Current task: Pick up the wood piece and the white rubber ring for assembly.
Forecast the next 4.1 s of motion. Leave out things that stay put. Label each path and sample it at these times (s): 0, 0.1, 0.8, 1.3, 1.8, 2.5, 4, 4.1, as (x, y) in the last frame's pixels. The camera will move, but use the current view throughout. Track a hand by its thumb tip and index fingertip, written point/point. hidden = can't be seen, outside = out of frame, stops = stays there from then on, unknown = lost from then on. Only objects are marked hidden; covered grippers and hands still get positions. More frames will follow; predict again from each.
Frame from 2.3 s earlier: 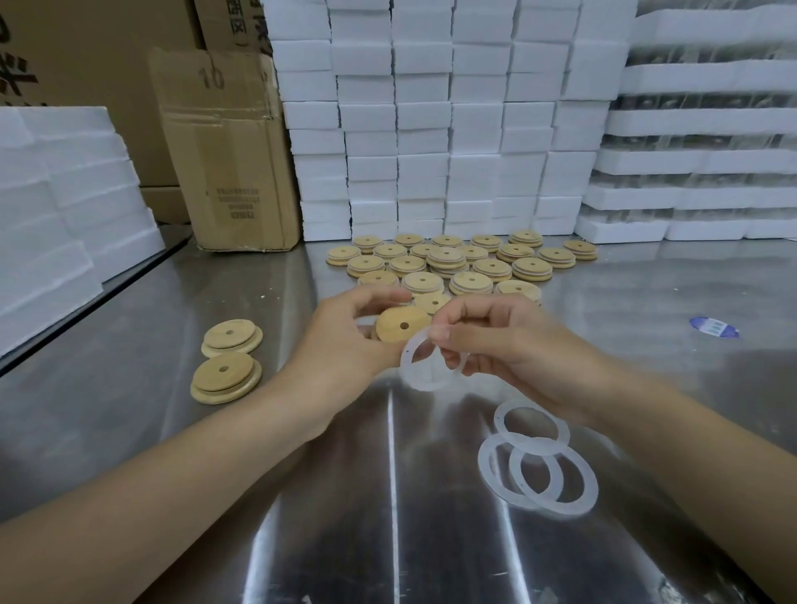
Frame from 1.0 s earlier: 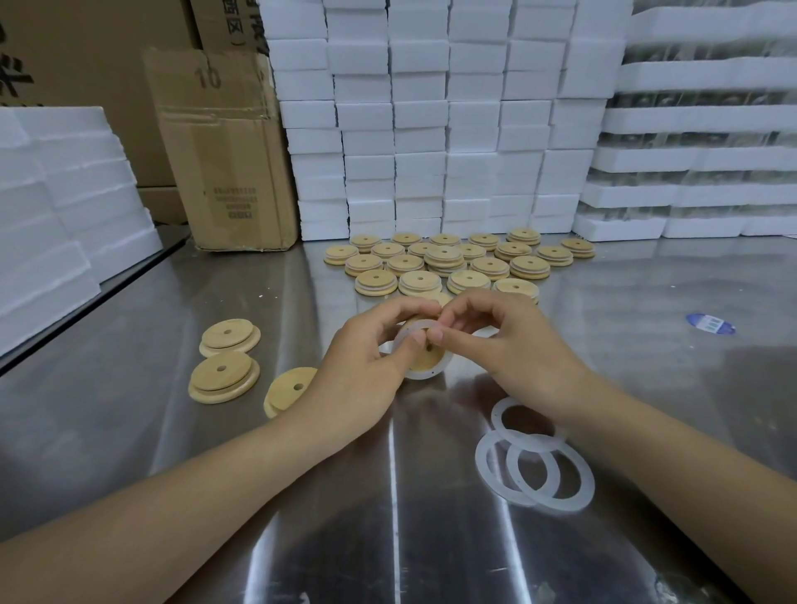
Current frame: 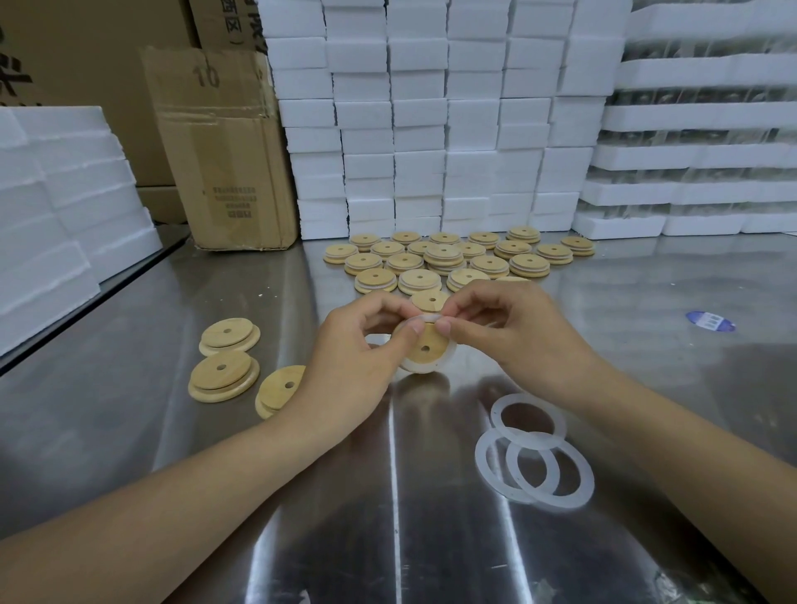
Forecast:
white rubber ring: (426, 344) (427, 344) (431, 348) (433, 345) (437, 347) (441, 350) (436, 342) (435, 343)
left hand: (418, 323)/(418, 324) (418, 324)/(418, 325) (421, 329)/(414, 332) (424, 327)/(419, 329) (422, 331)/(417, 333) (427, 341)/(416, 343) (415, 357)/(398, 363) (413, 356)/(394, 365)
right hand: (440, 326)/(443, 324) (443, 324)/(446, 321) (452, 337)/(460, 334) (462, 341)/(471, 338) (463, 340)/(472, 339) (468, 341)/(472, 340) (461, 339)/(474, 338) (458, 339)/(471, 338)

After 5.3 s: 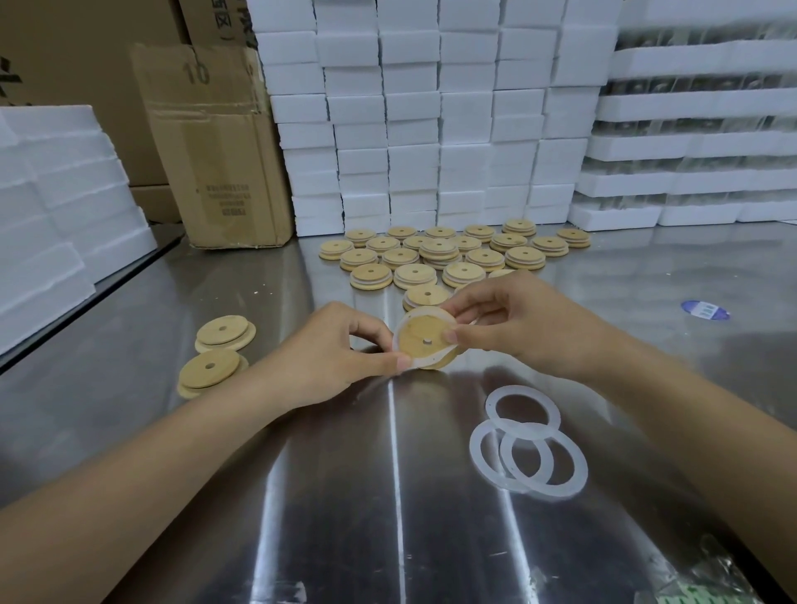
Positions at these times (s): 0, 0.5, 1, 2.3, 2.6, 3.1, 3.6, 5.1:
round wooden lid: (428, 340) (429, 337) (425, 340) (422, 311) (422, 309) (415, 298) (410, 287) (387, 320)
white rubber ring: (426, 336) (428, 336) (425, 337) (424, 310) (422, 307) (415, 301) (410, 286) (389, 321)
left hand: (409, 359)/(392, 370) (410, 359)/(400, 363) (406, 368)/(384, 363) (411, 346)/(392, 332) (410, 342)/(400, 327) (405, 327)/(389, 323) (403, 304)/(390, 304) (402, 296)/(416, 318)
right hand: (449, 337)/(443, 324) (453, 335)/(445, 324) (448, 336)/(446, 321) (445, 324)/(439, 315) (466, 312)/(447, 317) (437, 301)/(448, 311) (440, 297)/(447, 306) (424, 324)/(425, 349)

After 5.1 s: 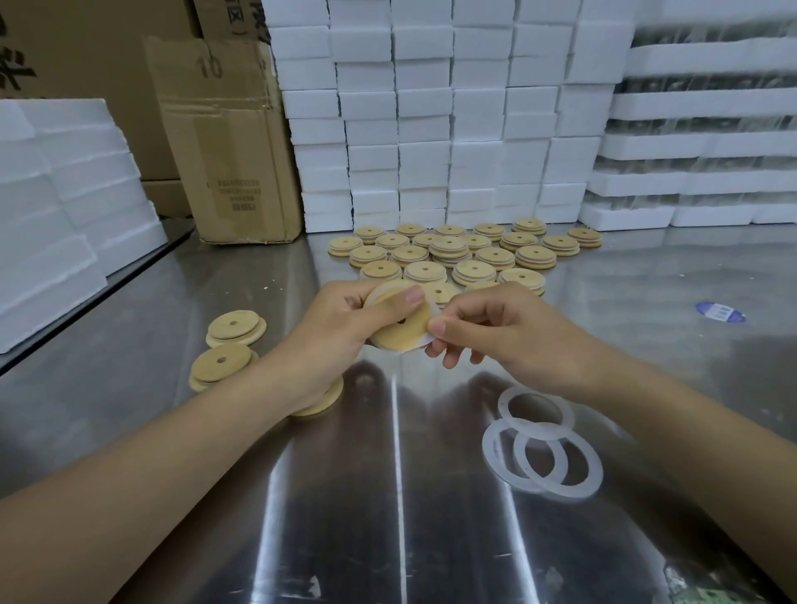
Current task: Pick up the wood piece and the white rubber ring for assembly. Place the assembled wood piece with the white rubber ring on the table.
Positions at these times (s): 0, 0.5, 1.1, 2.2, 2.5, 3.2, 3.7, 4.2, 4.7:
round wooden lid: (400, 316) (410, 319) (403, 317) (420, 314) (423, 312) (428, 320) (426, 324) (523, 278) (498, 285)
white rubber ring: (402, 318) (411, 319) (404, 315) (422, 317) (423, 314) (432, 320) (430, 324) (520, 279) (498, 287)
left hand: (416, 293)/(429, 315) (431, 314)/(437, 323) (410, 299)/(421, 306) (402, 317)/(414, 289) (407, 313)/(415, 283) (428, 340)/(440, 280) (431, 334)/(438, 277) (412, 301)/(425, 278) (414, 300)/(427, 292)
right hand: (437, 322)/(437, 347) (427, 335)/(439, 359) (424, 330)/(436, 352) (427, 349)/(431, 289) (428, 345)/(433, 282) (424, 363)/(428, 295) (431, 347)/(425, 291) (504, 305)/(518, 251) (499, 308)/(512, 285)

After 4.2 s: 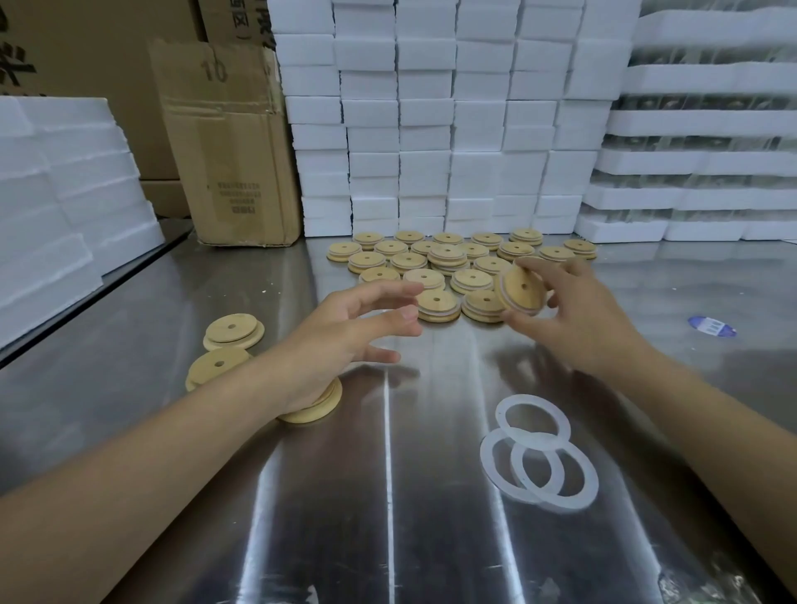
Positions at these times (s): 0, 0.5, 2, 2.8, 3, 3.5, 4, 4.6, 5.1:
round wooden lid: (522, 289) (497, 295) (492, 243) stops
white rubber ring: (519, 290) (497, 297) (492, 247) stops
round wooden lid: (234, 333) (234, 333) (237, 333) (399, 327) (425, 346) (441, 355) (440, 355) (445, 339) (440, 343)
white rubber ring: (533, 422) (533, 422) (538, 428) (444, 361) (434, 348) (443, 351) (441, 352) (444, 334) (442, 342)
left hand: (413, 310)/(425, 287) (414, 308)/(428, 300) (279, 322)/(264, 311) (390, 285)/(416, 317) (424, 319)/(438, 322) (430, 343)/(454, 315) (426, 338)/(451, 313) (429, 327)/(438, 305) (436, 330)/(439, 324)
right hand: (502, 315)/(516, 262) (496, 318)/(509, 295) (509, 408)/(516, 408) (449, 328)/(452, 334) (446, 320)/(451, 325) (453, 324)/(456, 326) (469, 345)/(473, 348) (462, 323)/(473, 326) (445, 320)/(454, 321)

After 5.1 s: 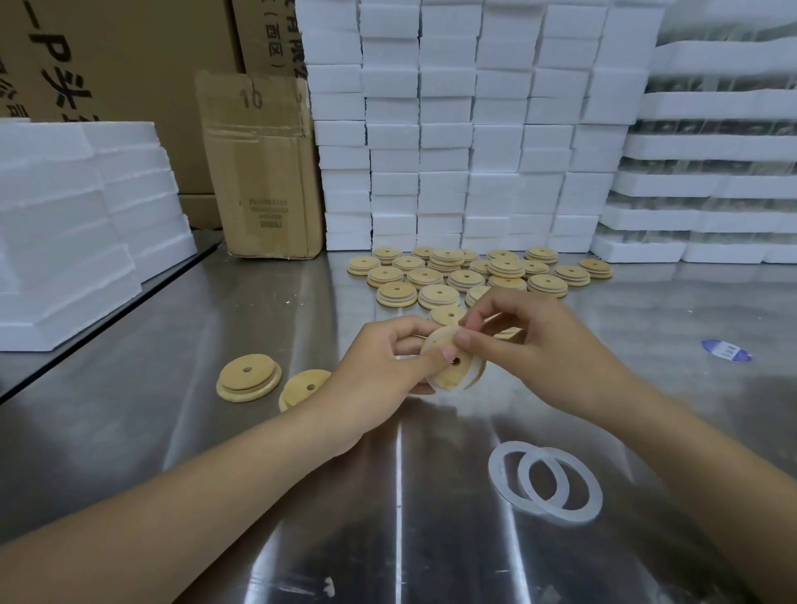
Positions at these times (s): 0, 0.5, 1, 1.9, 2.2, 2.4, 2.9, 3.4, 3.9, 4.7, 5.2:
round wooden lid: (453, 359) (453, 346) (458, 367) (444, 369) (442, 363) (441, 362) (506, 307) (480, 287) stops
white rubber ring: (455, 357) (454, 346) (458, 365) (444, 368) (442, 363) (441, 363) (506, 309) (480, 291) stops
round wooden lid: (249, 376) (249, 376) (249, 376) (249, 376) (249, 376) (249, 376) (249, 376) (249, 376) (253, 376) (418, 317) (447, 353)
white rubber ring: (528, 477) (528, 477) (528, 477) (528, 477) (528, 477) (528, 477) (528, 477) (528, 477) (529, 477) (454, 375) (448, 371)
left hand: (450, 345)/(452, 340) (446, 338)/(445, 333) (448, 340)/(457, 340) (450, 343)/(456, 339) (446, 335)/(451, 324) (443, 334)/(451, 325) (415, 326)/(432, 324) (383, 315)/(393, 317) (293, 371)/(280, 336) (398, 288)/(405, 316) (456, 352)/(457, 345)
right hand: (458, 337)/(467, 338) (476, 326)/(480, 338) (462, 336)/(467, 344) (468, 349)/(471, 360) (483, 322)/(484, 340) (457, 363)/(477, 384) (526, 302)/(527, 335) (507, 376)/(506, 384) (508, 450)/(512, 441) (463, 354)/(460, 352) (449, 356)/(449, 357)

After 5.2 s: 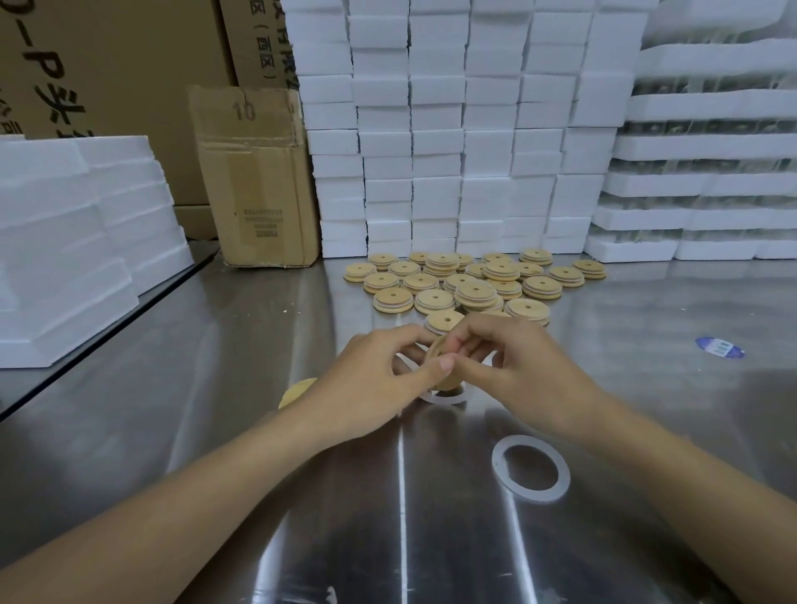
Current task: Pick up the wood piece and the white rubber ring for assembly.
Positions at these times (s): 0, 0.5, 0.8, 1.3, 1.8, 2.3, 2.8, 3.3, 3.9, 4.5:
round wooden lid: (442, 360) (447, 367) (446, 365) (446, 363) (437, 365) (444, 364) (425, 348) (435, 346) (427, 349) (435, 375)
white rubber ring: (445, 376) (449, 367) (448, 365) (448, 364) (441, 366) (447, 365) (428, 348) (440, 344) (432, 348) (441, 371)
left hand: (451, 357)/(452, 350) (435, 360)/(451, 355) (432, 355)/(450, 324) (431, 357)/(448, 327) (432, 378)/(460, 325) (435, 374)/(463, 330) (437, 362)/(444, 314) (441, 349)/(446, 310) (431, 350)/(438, 317) (442, 352)/(443, 340)
right hand: (445, 362)/(445, 362) (459, 344)/(463, 349) (464, 347)/(468, 350) (468, 353)/(476, 358) (460, 352)/(465, 356) (474, 371)/(478, 375) (450, 348)/(458, 349) (469, 335)/(469, 340) (455, 350)/(463, 355) (450, 350)/(455, 355)

